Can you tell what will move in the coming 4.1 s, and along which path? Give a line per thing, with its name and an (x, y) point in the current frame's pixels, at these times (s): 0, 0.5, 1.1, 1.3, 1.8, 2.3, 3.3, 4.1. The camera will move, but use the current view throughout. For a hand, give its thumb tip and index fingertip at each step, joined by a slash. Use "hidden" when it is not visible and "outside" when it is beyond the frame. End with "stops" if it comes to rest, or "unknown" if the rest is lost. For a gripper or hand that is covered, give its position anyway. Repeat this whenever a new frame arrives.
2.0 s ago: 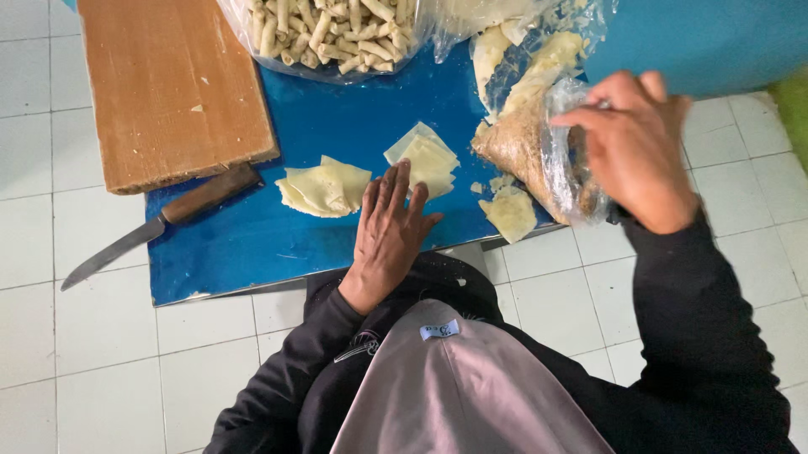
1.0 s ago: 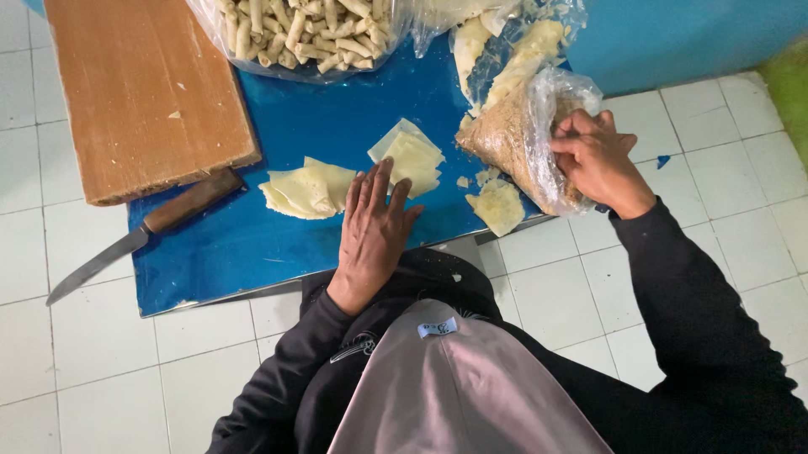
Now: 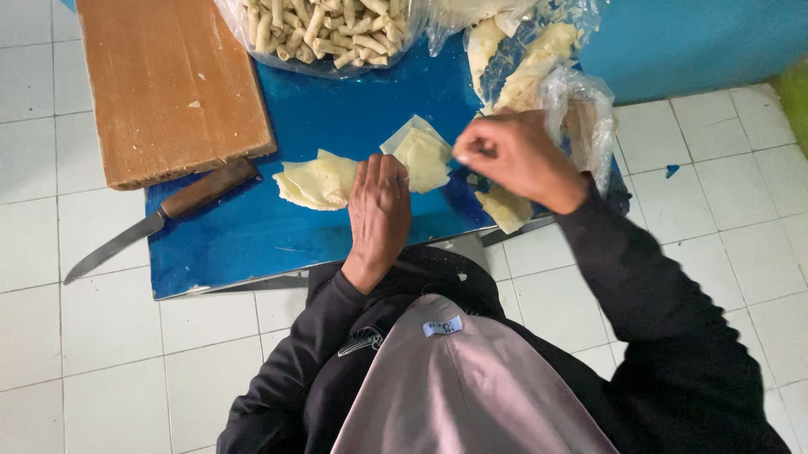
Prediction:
left hand: (403, 178)/(399, 175) (418, 196)/(413, 167) (409, 184)/(416, 169) (410, 176)/(417, 169) (415, 185)/(418, 170) (411, 161)/(417, 155) (415, 159)/(411, 155) (415, 159)/(410, 154)
right hand: (467, 156)/(472, 150) (465, 183)/(431, 171) (488, 199)/(457, 193) (478, 204)/(450, 184) (442, 179)/(437, 171) (433, 161)/(432, 157) (425, 163)/(428, 156) (426, 166)/(431, 155)

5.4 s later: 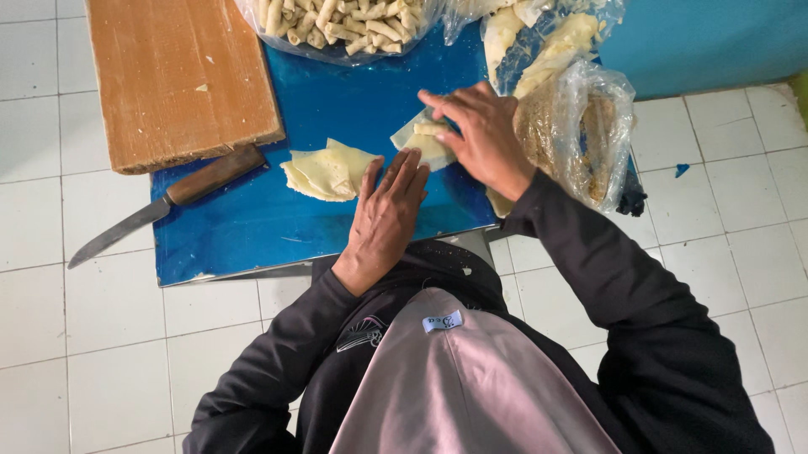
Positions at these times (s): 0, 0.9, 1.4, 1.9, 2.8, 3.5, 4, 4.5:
clear plastic bag of brown filling: (574, 136) (574, 136) (574, 136) (587, 121) (586, 121) (579, 123) stops
thin pale yellow pastry wrapper: (429, 129) (391, 52) hidden hidden hidden hidden hidden hidden
left hand: (421, 193)/(424, 165) (356, 33)/(377, 47) unknown
right hand: (437, 133)/(417, 92) (564, 110)/(590, 44) (624, 131)/(653, 88) (665, 64)/(657, 34) (636, 133)/(638, 69) (580, 148)/(578, 148) (434, 149)/(434, 142) (479, 168)/(437, 146)

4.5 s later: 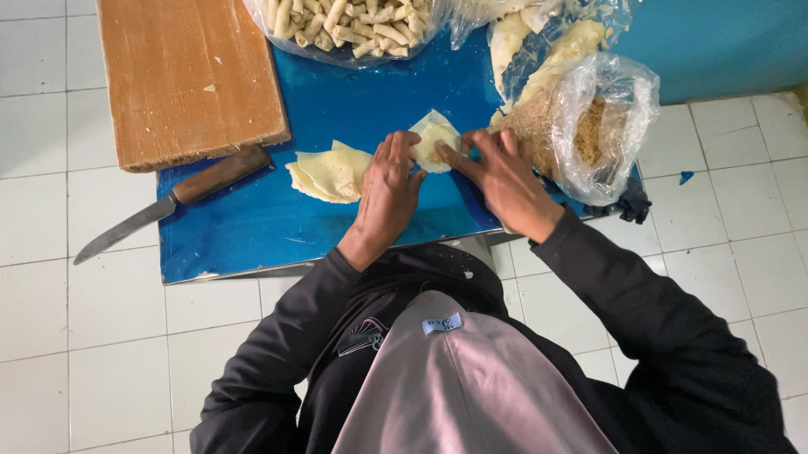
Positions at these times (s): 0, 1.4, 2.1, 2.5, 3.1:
left hand: (422, 175)/(418, 140) (410, 147)/(410, 123) (425, 147)/(426, 119) (424, 156)/(427, 128) (436, 178)/(433, 143)
right hand: (482, 172)/(441, 149) (469, 146)/(467, 138) (455, 149)/(463, 146) (460, 160)/(451, 150) (458, 148)/(462, 142)

